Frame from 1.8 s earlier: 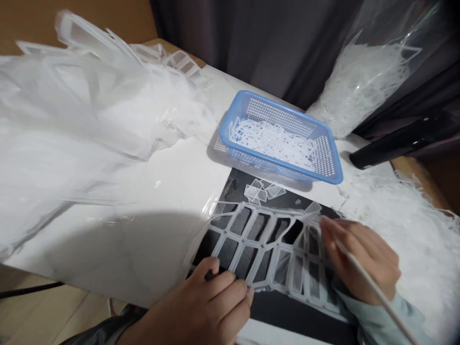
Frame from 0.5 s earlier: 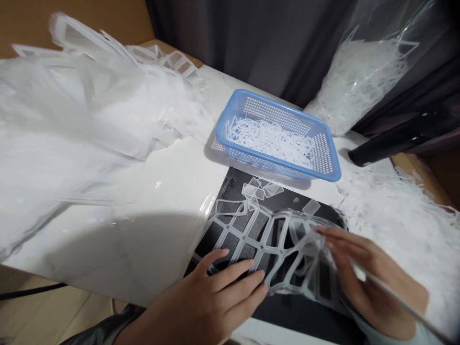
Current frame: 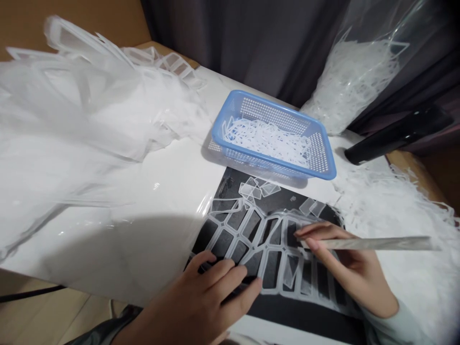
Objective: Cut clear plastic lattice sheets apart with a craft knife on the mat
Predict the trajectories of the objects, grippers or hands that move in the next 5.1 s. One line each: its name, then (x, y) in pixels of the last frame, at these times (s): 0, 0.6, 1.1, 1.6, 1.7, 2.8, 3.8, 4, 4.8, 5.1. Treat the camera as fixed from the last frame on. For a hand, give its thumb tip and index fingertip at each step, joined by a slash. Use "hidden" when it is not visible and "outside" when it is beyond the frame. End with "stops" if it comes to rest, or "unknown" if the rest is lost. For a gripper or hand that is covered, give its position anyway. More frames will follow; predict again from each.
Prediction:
craft knife with long pale handle: (363, 244) (350, 247) (373, 284) (370, 244) (350, 244) (336, 256) (339, 256) (342, 253) (355, 229) (357, 236)
clear plastic lattice sheet: (267, 251) (267, 246) (271, 244) (280, 249) (280, 250) (276, 248) (276, 248) (277, 247) (284, 248) (283, 248)
left hand: (249, 321)/(259, 284) (298, 333)/(292, 268) (283, 307)/(293, 263) (283, 305)/(292, 270) (282, 304)/(293, 270) (269, 296)/(280, 282) (270, 297)/(277, 287) (270, 296)/(277, 288) (288, 323)/(300, 277) (288, 322)/(297, 276)
right hand: (309, 242)/(306, 245) (301, 247)/(295, 248) (323, 239)/(313, 233) (322, 238)/(320, 246) (312, 242)/(310, 249) (310, 284)/(303, 280) (313, 277)/(303, 274) (318, 264)/(304, 264) (325, 242)/(319, 246) (327, 249)/(320, 252)

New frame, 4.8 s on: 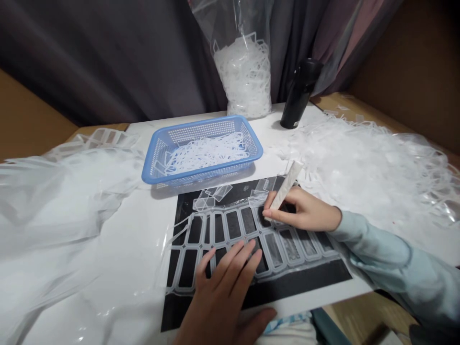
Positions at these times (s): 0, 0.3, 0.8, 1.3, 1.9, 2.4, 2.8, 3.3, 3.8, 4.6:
craft knife with long pale handle: (284, 190) (288, 195) (340, 153) (287, 212) (288, 217) (288, 226) (290, 228) (303, 183) (294, 213) (315, 166)
left hand: (269, 300)/(263, 255) (270, 299)/(264, 255) (272, 299)/(264, 256) (283, 324)/(274, 274) (281, 321)/(272, 277) (280, 319)/(272, 278) (280, 318)/(272, 278) (276, 315)/(271, 278) (275, 313)/(270, 280) (273, 312)/(268, 280)
right hand: (264, 215)/(268, 219) (269, 220)/(270, 224) (293, 156)/(292, 165) (276, 246)/(277, 247) (277, 255)/(280, 257) (279, 263)/(285, 265) (280, 261)/(282, 265) (273, 204)/(272, 211) (286, 244)/(282, 246) (281, 176)/(280, 184)

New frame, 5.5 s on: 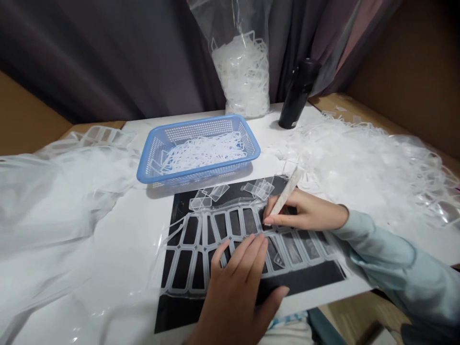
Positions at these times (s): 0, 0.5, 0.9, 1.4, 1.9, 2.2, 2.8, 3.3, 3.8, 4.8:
craft knife with long pale handle: (284, 196) (285, 198) (292, 230) (296, 200) (286, 201) (294, 238) (299, 192) (289, 208) (304, 207) (286, 213)
left hand: (280, 282)/(271, 245) (276, 278)/(270, 244) (283, 283)/(270, 246) (277, 280)/(270, 246) (276, 279)/(270, 246) (278, 281)/(269, 245) (274, 278)/(269, 246) (276, 279)/(270, 246) (276, 278)/(270, 245) (275, 278)/(269, 255)
right hand: (266, 225)/(267, 227) (266, 225)/(266, 228) (266, 231)/(266, 237) (269, 217)/(274, 227) (266, 223)/(270, 231) (264, 233)/(265, 239) (269, 213)/(278, 225) (265, 224)/(272, 234) (275, 204)/(270, 209) (272, 242)/(283, 244)

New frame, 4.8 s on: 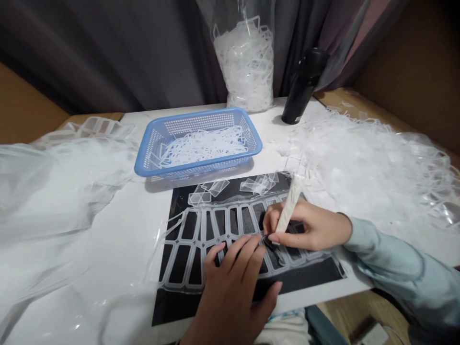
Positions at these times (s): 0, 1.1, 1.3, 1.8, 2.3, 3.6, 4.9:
craft knife with long pale handle: (287, 210) (333, 222) (306, 167) (291, 193) (308, 256) (307, 190) (311, 194)
left hand: (274, 275)/(268, 252) (273, 273)/(270, 250) (278, 275)/(273, 241) stops
right hand: (272, 239)/(283, 241) (336, 266)/(342, 261) (283, 191)/(288, 198) (273, 221)/(279, 224) (280, 227)/(279, 233) (287, 215)/(291, 221) (286, 215)/(291, 223)

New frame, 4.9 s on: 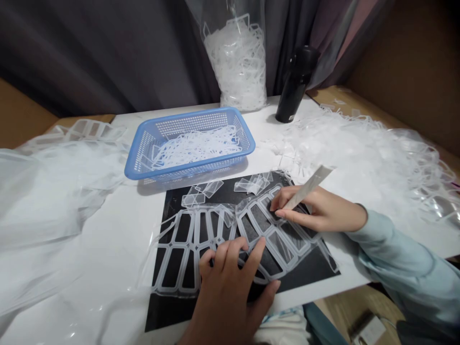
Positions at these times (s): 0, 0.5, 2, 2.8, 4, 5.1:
craft knife with long pale handle: (303, 193) (308, 212) (310, 178) (315, 178) (318, 202) (321, 195)
left hand: (273, 274)/(266, 243) (274, 275)/(266, 243) (284, 291)/(281, 258) (284, 292)/(282, 260) (283, 289)/(282, 260) (278, 288)/(281, 261)
right hand: (279, 215)/(285, 223) (278, 219)/(278, 226) (288, 202)/(290, 207) (291, 202)/(290, 209) (288, 207)/(286, 214) (291, 189)/(287, 195)

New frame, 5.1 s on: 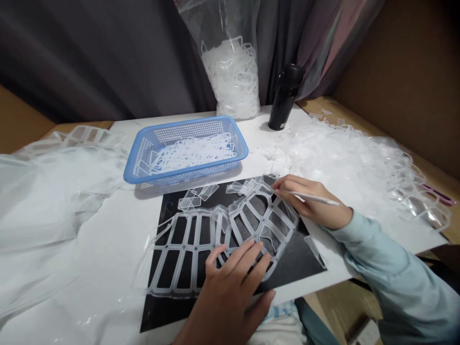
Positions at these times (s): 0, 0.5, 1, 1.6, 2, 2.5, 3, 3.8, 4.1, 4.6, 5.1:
craft knife with long pale handle: (306, 196) (359, 147) (328, 237) (334, 260) (369, 259) (371, 248) (336, 262) (342, 315) (396, 236) (352, 261) (365, 280)
clear plastic lattice sheet: (228, 241) (227, 242) (226, 244) (225, 245) stops
left hand: (270, 284)/(272, 259) (276, 295)/(277, 266) (284, 307)/(282, 273) (282, 306)/(280, 271) (281, 306)/(279, 278) (276, 302)/(277, 275) (273, 305)/(279, 274) (274, 305)/(278, 274) (275, 305)/(276, 274) (279, 310)/(289, 284) (278, 303)/(292, 284)
right hand: (281, 191)/(277, 197) (311, 150)/(312, 157) (292, 256)/(291, 262) (291, 264)/(280, 263) (305, 237)/(293, 234) (309, 244)/(307, 250) (294, 268)/(292, 275) (294, 273)/(282, 272) (348, 213)/(343, 204) (307, 265)/(306, 273) (306, 274)/(300, 274)

